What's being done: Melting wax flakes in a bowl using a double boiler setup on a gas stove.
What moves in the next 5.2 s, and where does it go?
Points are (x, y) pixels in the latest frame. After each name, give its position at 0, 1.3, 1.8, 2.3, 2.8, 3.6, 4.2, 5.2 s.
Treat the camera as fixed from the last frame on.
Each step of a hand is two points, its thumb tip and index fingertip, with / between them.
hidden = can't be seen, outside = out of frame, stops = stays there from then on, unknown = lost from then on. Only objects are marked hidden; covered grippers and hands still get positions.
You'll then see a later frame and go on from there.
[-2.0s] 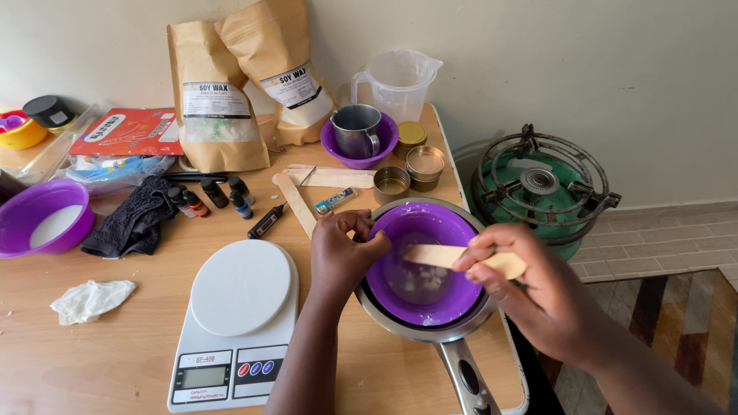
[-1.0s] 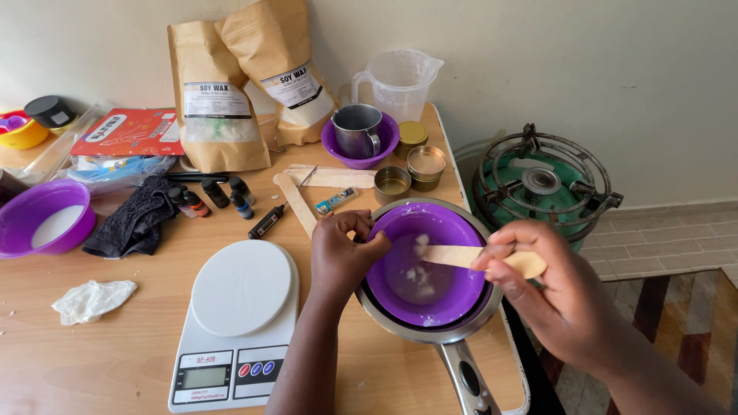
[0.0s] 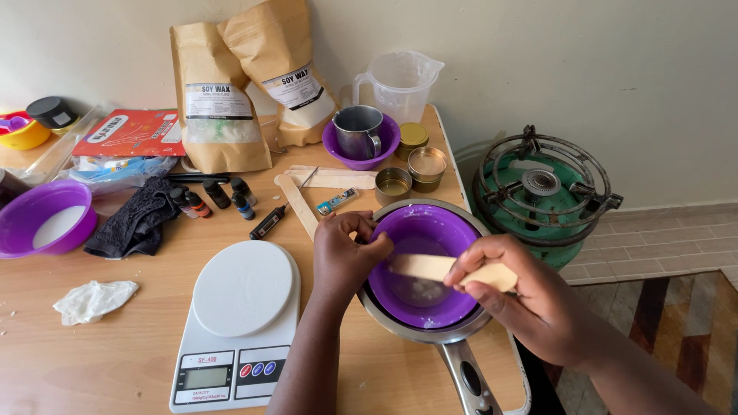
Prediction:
wooden stirring stick: (452, 271) (473, 290) (483, 292) (500, 237) (464, 195) (465, 182) (439, 257) (484, 261)
right hand: (476, 287)/(457, 270) (503, 283)/(472, 269) (525, 287)/(488, 280) (515, 224)/(519, 221) (481, 171)/(470, 161) (486, 152)/(476, 148) (467, 258)/(444, 258) (496, 267)/(498, 258)

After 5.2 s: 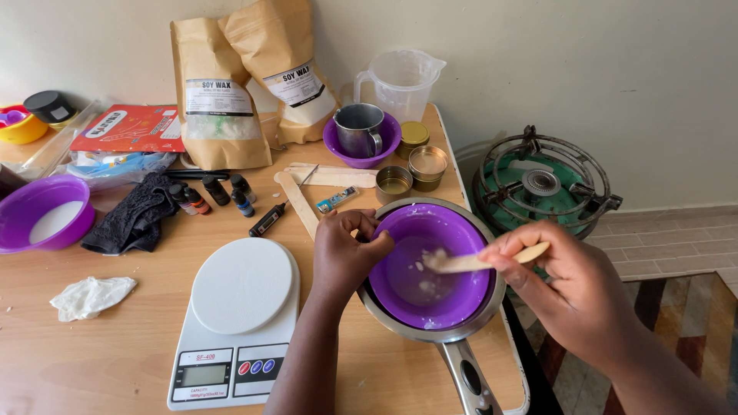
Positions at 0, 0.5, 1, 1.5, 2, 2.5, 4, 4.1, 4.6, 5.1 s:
wooden stirring stick: (487, 261) (482, 243) (469, 256) (491, 255) (476, 242) (470, 268) (471, 274) (486, 261) (471, 245) (458, 271)
right hand: (499, 267)/(501, 258) (499, 257)/(503, 249) (485, 262)/(484, 259) (500, 248)/(500, 251) (488, 252)/(491, 245) (479, 272)/(480, 270) (479, 277)/(484, 278) (488, 260)/(493, 256) (481, 264)/(482, 256) (473, 283)/(474, 281)

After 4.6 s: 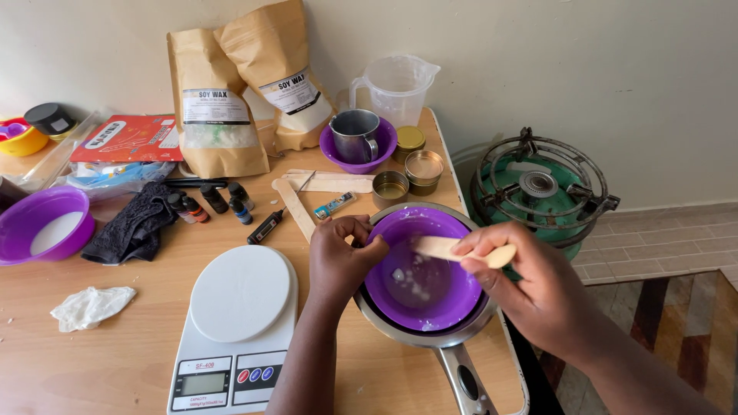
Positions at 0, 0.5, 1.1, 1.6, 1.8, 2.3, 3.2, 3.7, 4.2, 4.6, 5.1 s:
wooden stirring stick: (462, 250) (450, 277) (466, 256) (459, 283) (468, 258) (450, 269) (470, 278) (462, 255) (446, 281) (456, 276) (474, 265)
right hand: (472, 268)/(474, 260) (465, 288)/(466, 286) (476, 268)/(478, 264) (470, 285)/(469, 287) (478, 268)/(480, 260) (465, 285)/(469, 281) (477, 274)/(480, 277) (472, 269)/(473, 263) (461, 292)/(460, 289) (470, 285)/(470, 284) (482, 268)/(484, 266)

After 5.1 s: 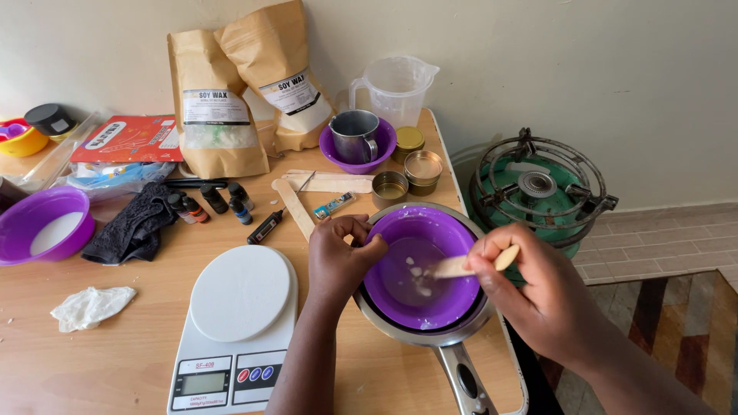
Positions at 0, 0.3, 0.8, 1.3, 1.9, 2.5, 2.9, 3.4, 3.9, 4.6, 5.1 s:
wooden stirring stick: (473, 264) (467, 277) (468, 250) (459, 251) (457, 274) (469, 264) (470, 258) (467, 264) (454, 267) (456, 279) (460, 258)
right hand: (480, 267)/(483, 265) (473, 275)/(477, 278) (476, 260)/(481, 253) (471, 262)/(472, 257) (464, 282)/(466, 282) (473, 265)/(476, 263) (475, 264)/(478, 261) (477, 266)/(480, 267) (464, 275)/(467, 273) (465, 286)/(469, 285) (474, 276)/(476, 268)

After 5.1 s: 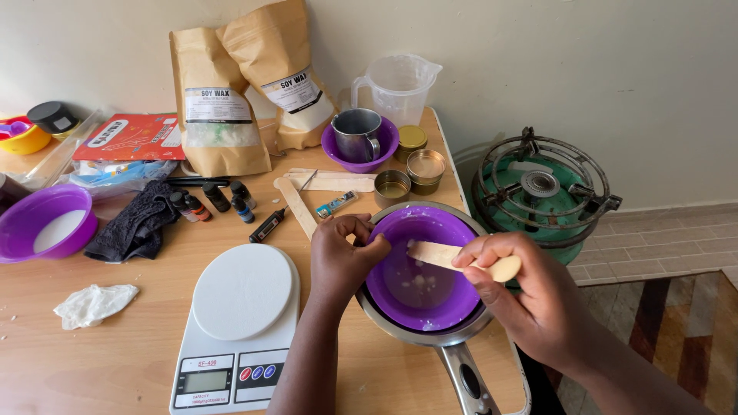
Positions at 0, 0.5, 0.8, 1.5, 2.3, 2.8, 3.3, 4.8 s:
wooden stirring stick: (462, 258) (475, 260) (470, 268) (449, 260) (473, 257) (472, 267) (473, 275) (454, 275)
purple plastic bowl with melting wax: (424, 269) (422, 266) (422, 265) (422, 265) (423, 256) (424, 258) (427, 266) (409, 275)
blue and silver lighter: (337, 204) (337, 204) (337, 204) (337, 204) (337, 204) (337, 204) (337, 204) (418, 167)
left hand: (380, 242)/(368, 251) (379, 240)/(367, 250) (379, 240)/(370, 249) (380, 240)/(369, 250) (377, 235)/(367, 240) (379, 228)/(371, 226) (383, 226)/(375, 215) (401, 179)/(413, 150)
right hand: (477, 276)/(479, 268) (481, 262)/(484, 260) (477, 268)/(479, 267) (465, 270)/(465, 266) (527, 248)/(517, 233) (542, 265)/(533, 245) (543, 280)/(534, 256) (620, 278)/(621, 255)

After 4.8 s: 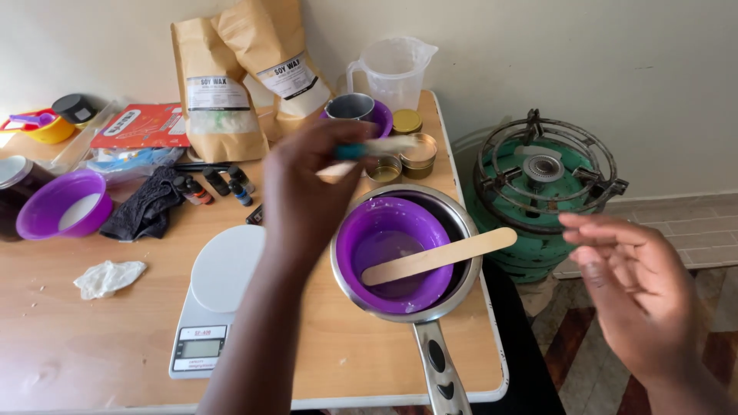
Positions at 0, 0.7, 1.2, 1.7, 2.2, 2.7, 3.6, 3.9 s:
blue and silver lighter: (375, 148) (661, 272) (608, 291) (580, 243) (532, 235) (537, 236) (541, 234) (526, 232)
left hand: (365, 160)/(372, 131) (361, 355)/(363, 344) (569, 353)/(553, 298) (592, 258)/(595, 270) (543, 247)/(538, 247) (543, 250)/(539, 250) (545, 250)/(542, 249) (532, 241)/(538, 244)
right hand: (583, 259)/(586, 236) (638, 303)/(619, 281) (595, 324)/(577, 307) (583, 279)/(569, 258) (538, 228)/(557, 228) (534, 214)/(548, 220) (536, 216)/(536, 222) (561, 216)/(526, 234)

